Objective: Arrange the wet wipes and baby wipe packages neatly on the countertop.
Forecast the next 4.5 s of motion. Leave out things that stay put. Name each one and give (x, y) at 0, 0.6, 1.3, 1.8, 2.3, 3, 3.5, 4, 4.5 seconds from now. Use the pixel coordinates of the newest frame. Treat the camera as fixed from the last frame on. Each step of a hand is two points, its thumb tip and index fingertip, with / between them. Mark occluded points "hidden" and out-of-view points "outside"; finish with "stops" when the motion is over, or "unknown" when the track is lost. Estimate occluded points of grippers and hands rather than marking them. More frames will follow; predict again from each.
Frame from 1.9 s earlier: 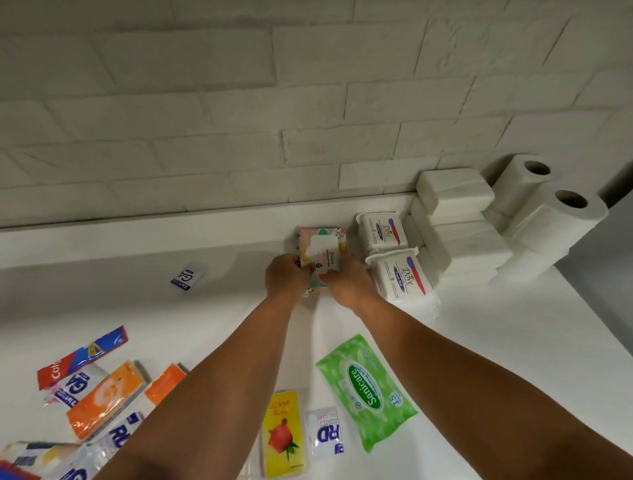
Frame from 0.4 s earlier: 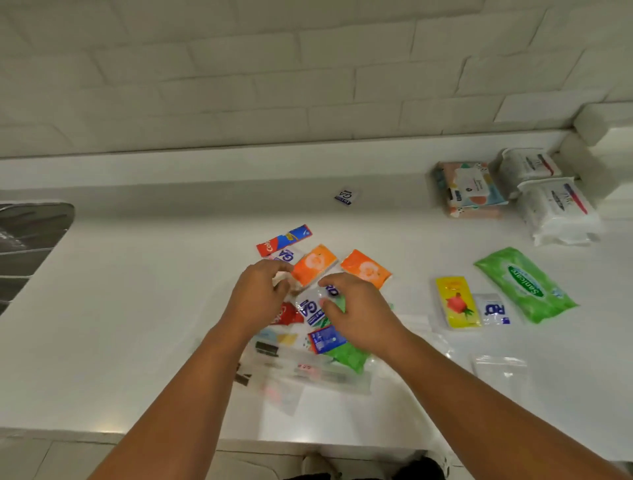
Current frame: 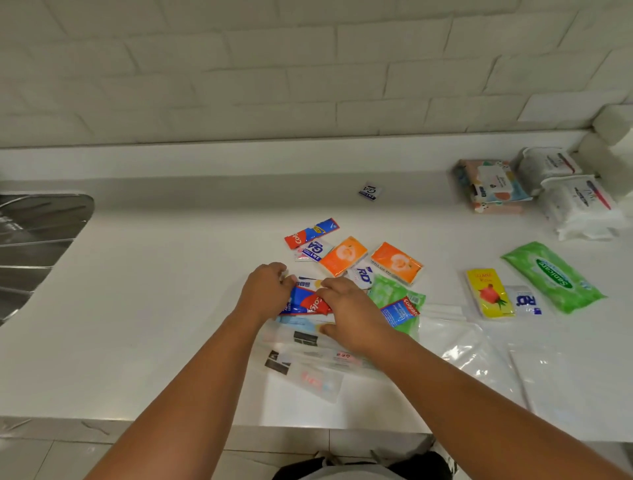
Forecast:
pastel patterned baby wipes pack: (304, 295) (302, 283) (283, 248) (365, 215) (482, 185) (485, 173) (486, 174) (498, 171) (497, 175)
red and blue Colgate sachet: (308, 302) (308, 299) (297, 313) stops
left hand: (293, 275)/(282, 267) (293, 268)/(287, 274) (263, 213)/(267, 215) (371, 176)/(376, 177) (475, 208)/(483, 206) (489, 180)/(490, 180) (488, 178)/(489, 187) (505, 185)/(493, 185) (553, 267)/(516, 248)
right hand: (317, 325)/(316, 284) (316, 319)/(315, 285) (327, 291)/(330, 253) (377, 236)/(376, 222) (509, 200)/(503, 186) (522, 181)/(518, 177) (523, 188)/(521, 171) (547, 191)/(555, 156) (570, 271)/(579, 248)

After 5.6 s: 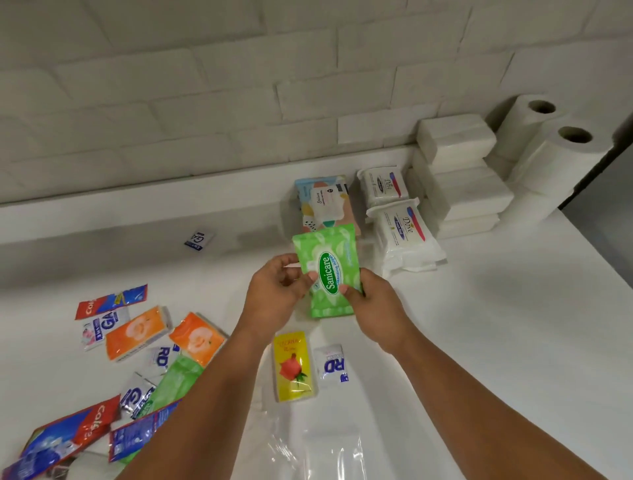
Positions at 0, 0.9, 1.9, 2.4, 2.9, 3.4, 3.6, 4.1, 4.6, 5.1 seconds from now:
green Sanicare wipes pack: (328, 271) (266, 224) (267, 222) (267, 222) (267, 222) (267, 222) (267, 222) (267, 222) hidden hidden
green Sanicare wipes pack: (170, 391) (170, 391) (170, 391) (175, 411) (152, 404) (164, 342) (191, 325) (242, 264) (257, 222) (263, 220)
left hand: (316, 276)/(307, 262) (254, 230)/(253, 237) (169, 333)/(172, 323) (182, 391)/(171, 363) (161, 378)/(159, 376) (129, 371)/(120, 371) (155, 362)/(159, 363) (227, 277)/(231, 276) (247, 242)/(246, 246) (253, 234)/(251, 241)
right hand: (341, 284)/(338, 277) (274, 248)/(276, 237) (189, 354)/(195, 338) (197, 395)/(205, 365) (194, 386)/(206, 355) (204, 315)/(178, 340) (212, 326)/(206, 312) (253, 267)/(246, 251) (267, 243)/(263, 239) (271, 237)/(272, 229)

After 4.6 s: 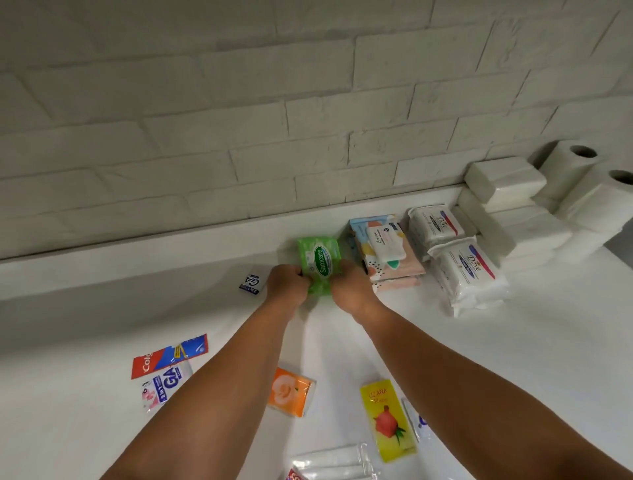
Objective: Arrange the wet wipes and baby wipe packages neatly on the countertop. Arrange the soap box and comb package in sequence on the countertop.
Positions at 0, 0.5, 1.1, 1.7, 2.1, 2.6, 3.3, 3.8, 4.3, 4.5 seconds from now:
small orange pack: (290, 391) (290, 391) (290, 391) (290, 391) (290, 391) (304, 430) (308, 429) (311, 420) (290, 404) (284, 346)
small white GA shampoo sachet: (251, 283) (251, 283) (252, 306) (252, 330) (261, 364) (269, 369) stops
left hand: (310, 284)/(311, 288) (315, 275)/(313, 282) (263, 279)/(266, 269) (221, 350)/(217, 334) (244, 391)/(241, 364) (289, 458)/(288, 433) outside/(341, 476) (296, 435)/(295, 391) (276, 411)/(284, 378) (263, 358)/(252, 332)
right hand: (336, 284)/(329, 281) (336, 278)/(333, 269) (300, 276)/(290, 254) (256, 358)/(252, 328) (267, 391)/(262, 360) (342, 451)/(329, 427) outside/(352, 448) (356, 464)/(340, 422) (304, 404)/(303, 392) (294, 360)/(296, 358)

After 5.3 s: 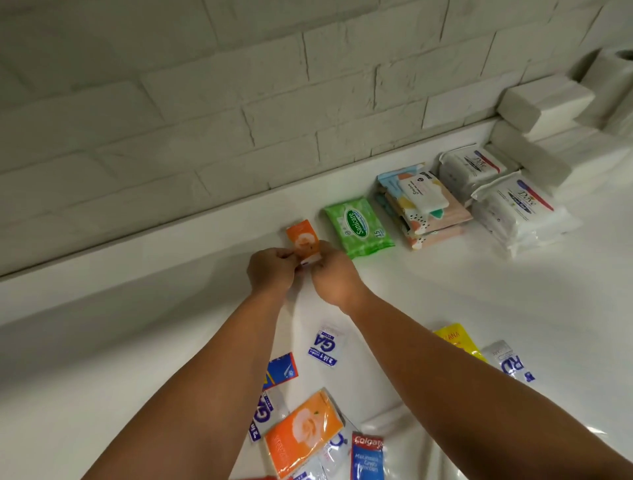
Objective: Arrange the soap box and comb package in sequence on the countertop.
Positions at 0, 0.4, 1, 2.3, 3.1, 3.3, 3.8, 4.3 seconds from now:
yellow pack with rose print: (459, 339) (459, 339) hidden (443, 327) (312, 232) (308, 227) (304, 228) (302, 228)
left hand: (308, 252)/(301, 257) (308, 242)/(301, 244) (342, 278)/(339, 272) (445, 329)/(427, 295) (314, 250)/(316, 258) (309, 240)/(313, 245) (305, 238)/(306, 257) (300, 246)/(298, 253)
right hand: (312, 267)/(306, 255) (313, 260)/(306, 248) (375, 299)/(366, 280) (460, 333)/(459, 334) (344, 261)/(329, 261) (331, 250)/(322, 254) (322, 249)/(315, 255) (323, 265)/(320, 254)

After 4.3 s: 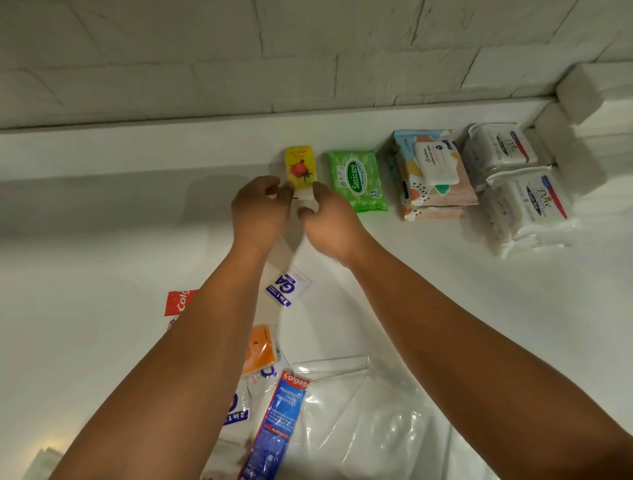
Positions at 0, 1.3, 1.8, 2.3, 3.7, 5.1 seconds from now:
small orange pack: (258, 349) (241, 349) (263, 251) (299, 156) (296, 156) (300, 161)
left hand: (286, 183)/(284, 190) (218, 365)/(228, 343) (248, 249)/(238, 225) (285, 181)/(284, 181) (266, 166)/(274, 175) outside/(449, 463)
right hand: (303, 208)/(306, 196) (249, 355)/(254, 322) (273, 267)/(261, 275) (313, 175)/(304, 177) (297, 184)/(300, 170) outside/(522, 473)

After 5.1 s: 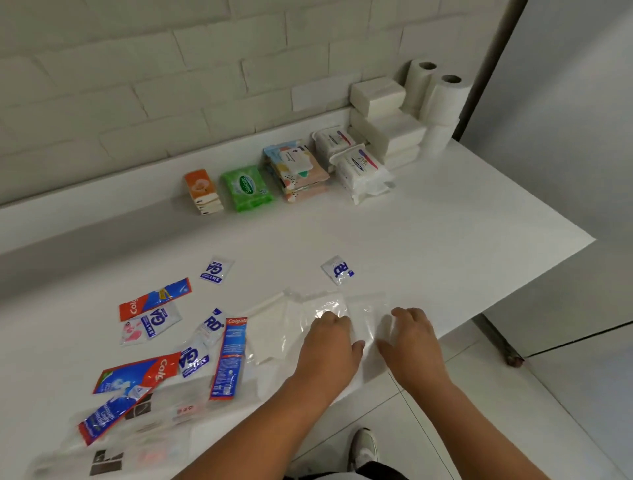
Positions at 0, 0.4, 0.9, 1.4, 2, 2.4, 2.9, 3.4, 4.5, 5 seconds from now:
clear pouch with white tissue: (371, 322) (370, 314) (353, 297) (266, 272) (154, 217) (167, 220) (176, 215) stops
clear pouch with white tissue: (324, 310) (324, 310) (324, 310) (324, 310) (324, 310) (324, 310) (324, 310) (324, 310) (324, 310) (340, 288)
left hand: (364, 335)/(350, 324) (377, 325)/(356, 307) (350, 308)/(349, 319) (256, 287)/(256, 285) (158, 234)/(165, 222) (150, 230)/(152, 241) (160, 219)/(162, 234) (165, 226)/(169, 234) (327, 311)/(302, 311) (348, 304)/(347, 298)
right hand: (380, 341)/(393, 313) (383, 328)/(382, 300) (365, 298)/(368, 279) (280, 272)/(284, 286) (164, 223)/(156, 227) (182, 223)/(175, 219) (185, 245)/(185, 224) (197, 233)/(200, 219) (346, 346)/(346, 324) (349, 291)/(336, 302)

